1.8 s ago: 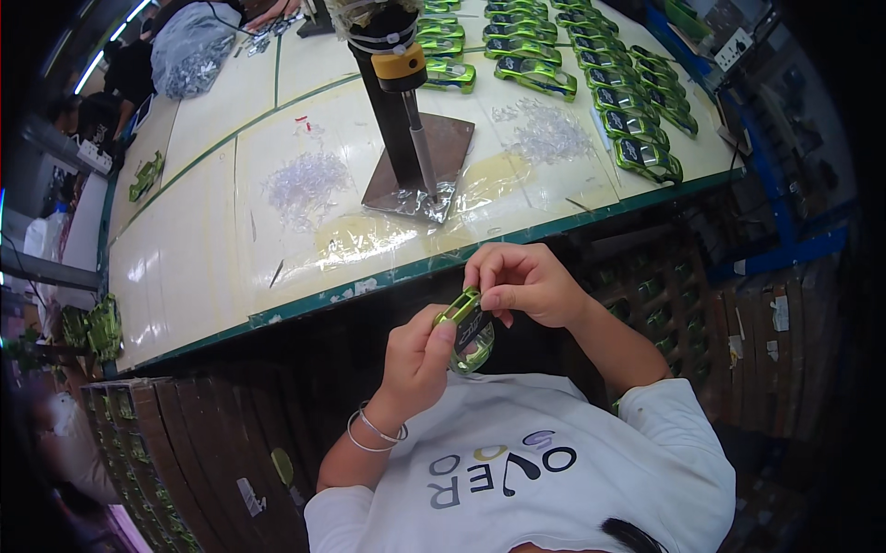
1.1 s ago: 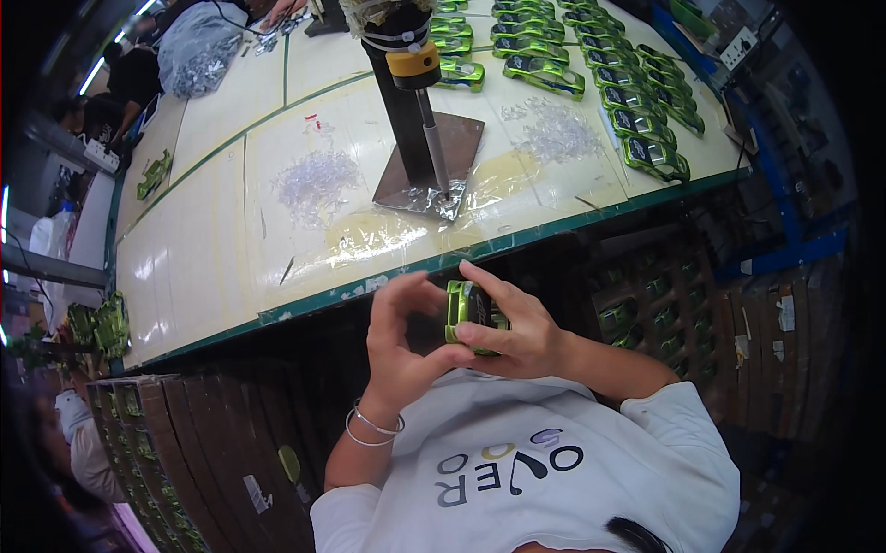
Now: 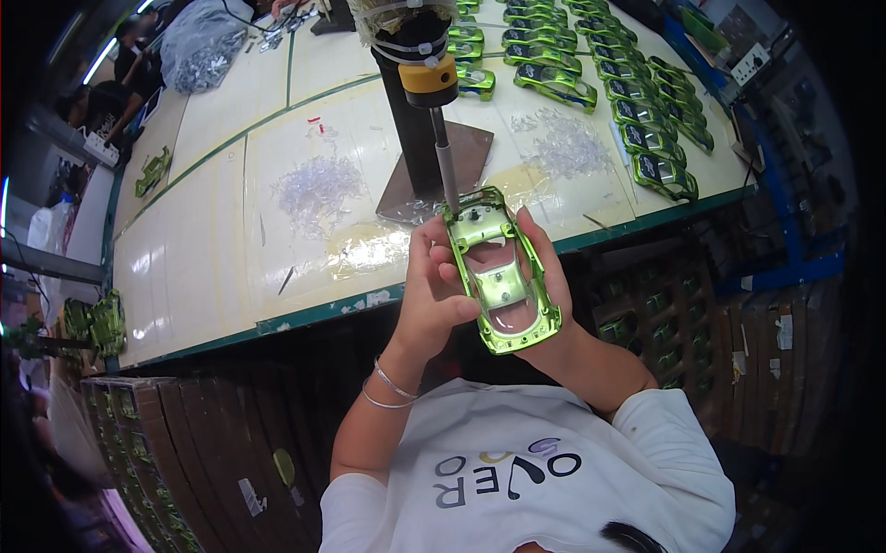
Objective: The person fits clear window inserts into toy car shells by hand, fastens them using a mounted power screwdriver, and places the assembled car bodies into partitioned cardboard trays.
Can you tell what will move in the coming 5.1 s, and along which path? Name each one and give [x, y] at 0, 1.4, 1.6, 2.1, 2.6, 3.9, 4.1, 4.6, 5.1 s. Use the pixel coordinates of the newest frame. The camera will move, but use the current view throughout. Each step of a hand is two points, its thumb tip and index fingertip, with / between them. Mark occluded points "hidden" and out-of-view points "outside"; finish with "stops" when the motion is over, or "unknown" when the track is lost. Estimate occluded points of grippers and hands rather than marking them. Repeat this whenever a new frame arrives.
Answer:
green toy car shell: [500, 271] [514, 251] [518, 248] [526, 241] [515, 248] [437, 77] [442, 77] [455, 79] [455, 79]
green toy car shell: hidden hidden hidden hidden hidden hidden hidden [86, 342] [94, 324]
left hand: [484, 304]/[454, 217] [505, 331]/[429, 241] [509, 341]/[431, 241] [517, 359]/[436, 239] [507, 349]/[433, 241] [282, 259]/[287, 259] [283, 254]/[288, 254] [130, 245]/[124, 248] [121, 330]/[89, 321]
right hand: [526, 212]/[451, 224] [519, 199]/[477, 231] [526, 201]/[485, 229] [527, 193]/[481, 233] [519, 196]/[468, 223] [437, 102]/[428, 70] [467, 87]/[465, 55] [604, 203]/[603, 193] [623, 211]/[622, 205]

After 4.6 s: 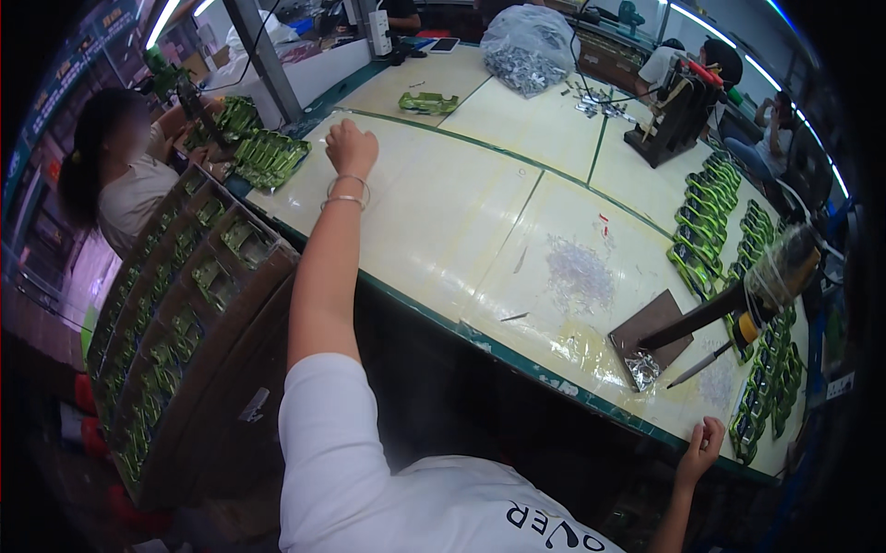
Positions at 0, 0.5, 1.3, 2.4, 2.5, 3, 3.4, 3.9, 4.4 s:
green toy car shell: [242, 148] [269, 147] [321, 147] [333, 147] [366, 153] [545, 461] [594, 468] [606, 475] [617, 478]
green toy car shell: [287, 165] [287, 165] [372, 182] [525, 224] stops
green toy car shell: [270, 159] [267, 160] [352, 171] [496, 205] stops
green toy car shell: [255, 153] [256, 147] [336, 157] [473, 183] stops
left hand: [363, 133]/[353, 127] [271, 172]/[248, 135] [368, 185]/[344, 151] [334, 168]/[324, 161] [354, 172]/[346, 168] [540, 465]/[522, 459] [558, 305]/[553, 302] [565, 297]/[562, 297] [545, 324]/[546, 320]
right hand: [699, 427]/[703, 420] [702, 440]/[705, 436] [698, 434]/[697, 430] [697, 428]/[698, 425] [696, 425]/[696, 422] [532, 480]/[565, 440] [558, 487]/[602, 451] [561, 487]/[604, 453] [566, 486]/[606, 449]

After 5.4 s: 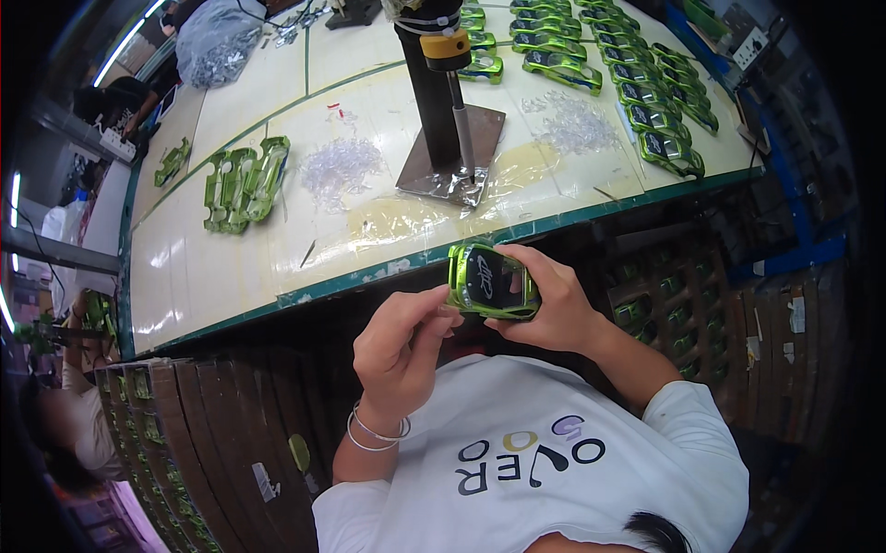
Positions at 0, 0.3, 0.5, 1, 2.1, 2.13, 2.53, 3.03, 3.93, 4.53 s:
left hand: [446, 318]/[444, 289] [462, 319]/[456, 286] [458, 318]/[456, 285] [469, 309]/[469, 269] [436, 305]/[478, 277] [436, 305]/[477, 277] [438, 305]/[475, 269] [433, 299]/[450, 259] [429, 305]/[471, 271] [435, 297]/[457, 274]
right hand: [495, 320]/[502, 250] [498, 318]/[499, 252] [499, 309]/[503, 248] [506, 303]/[514, 243] unknown

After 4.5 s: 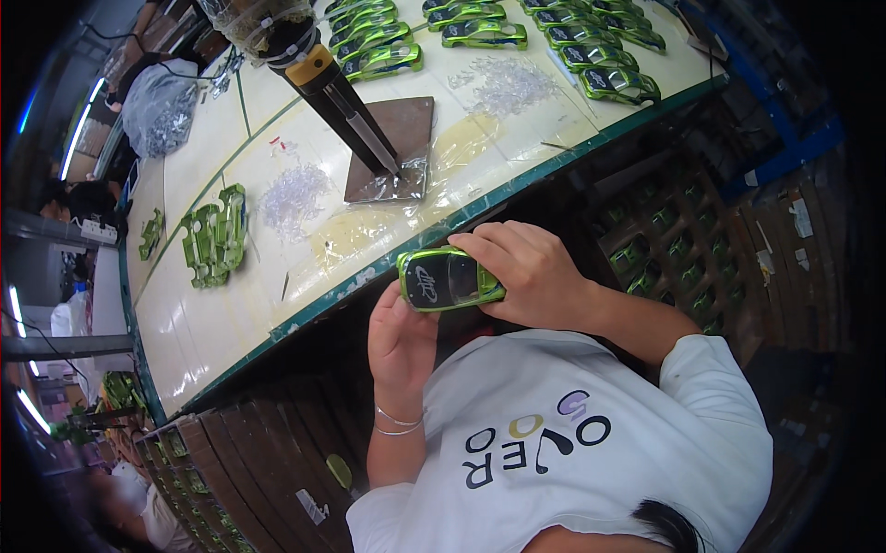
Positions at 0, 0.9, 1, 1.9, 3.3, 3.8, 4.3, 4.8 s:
green toy car shell: [448, 278] [462, 279] [462, 279] [456, 291] [451, 324] [353, 345] hidden hidden
left hand: [400, 299]/[416, 270] [426, 313]/[415, 300] [426, 315]/[416, 303] [421, 325]/[410, 314] [378, 320]/[382, 313] [341, 357]/[345, 351] [276, 284]/[277, 280] [300, 162]/[301, 158]

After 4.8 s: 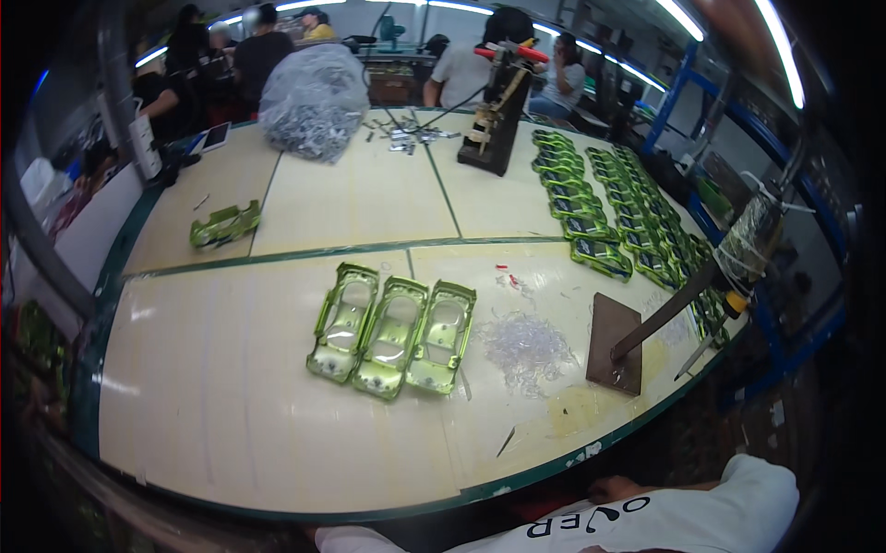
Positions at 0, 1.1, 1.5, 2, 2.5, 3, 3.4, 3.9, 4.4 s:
green toy car shell: [442, 336] [442, 336] [442, 336] [488, 380] [611, 499] [608, 495] [611, 488] [614, 478] hidden
left hand: [433, 287]/[431, 283] [417, 460]/[405, 452] [485, 460]/[484, 452] [459, 426]/[452, 409] [570, 472]/[555, 485] [516, 431]/[511, 431] [511, 432]/[507, 427] [486, 423]/[480, 421] [494, 430]/[495, 424]
right hand: [591, 501]/[589, 493] [582, 503]/[579, 495] [580, 501]/[576, 493] [577, 510]/[571, 498] [599, 526]/[605, 477] [599, 521]/[601, 475] [601, 516]/[602, 469] [604, 507]/[608, 459] unknown

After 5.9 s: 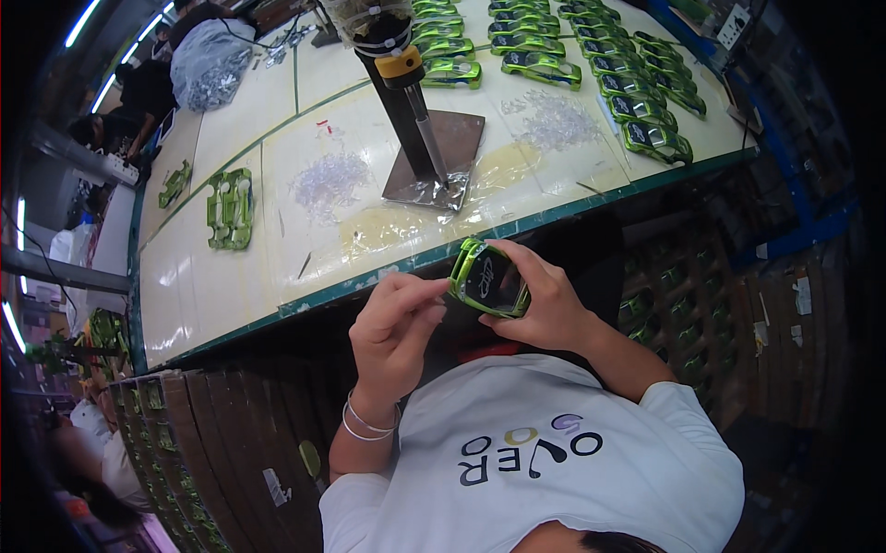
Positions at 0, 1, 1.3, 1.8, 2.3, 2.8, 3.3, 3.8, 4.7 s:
green toy car shell: [489, 278] [483, 304] [476, 314] [490, 330] [481, 335] [483, 334] [476, 331] [477, 304] [482, 315]
left hand: [440, 313]/[445, 283] [465, 328]/[462, 294] [450, 319]/[451, 298] [434, 308]/[456, 298] [432, 313]/[453, 308] [436, 314]/[454, 308] [437, 313]/[454, 306] [452, 298]/[464, 284] [471, 306]/[476, 294]
right hand: [493, 320]/[491, 244] [484, 341]/[484, 282] [482, 343]/[480, 292] [506, 253]/[508, 226] [524, 194]/[518, 185] [541, 184]/[534, 180] [537, 217]/[530, 212] [505, 272]/[504, 270] [502, 286]/[503, 288]

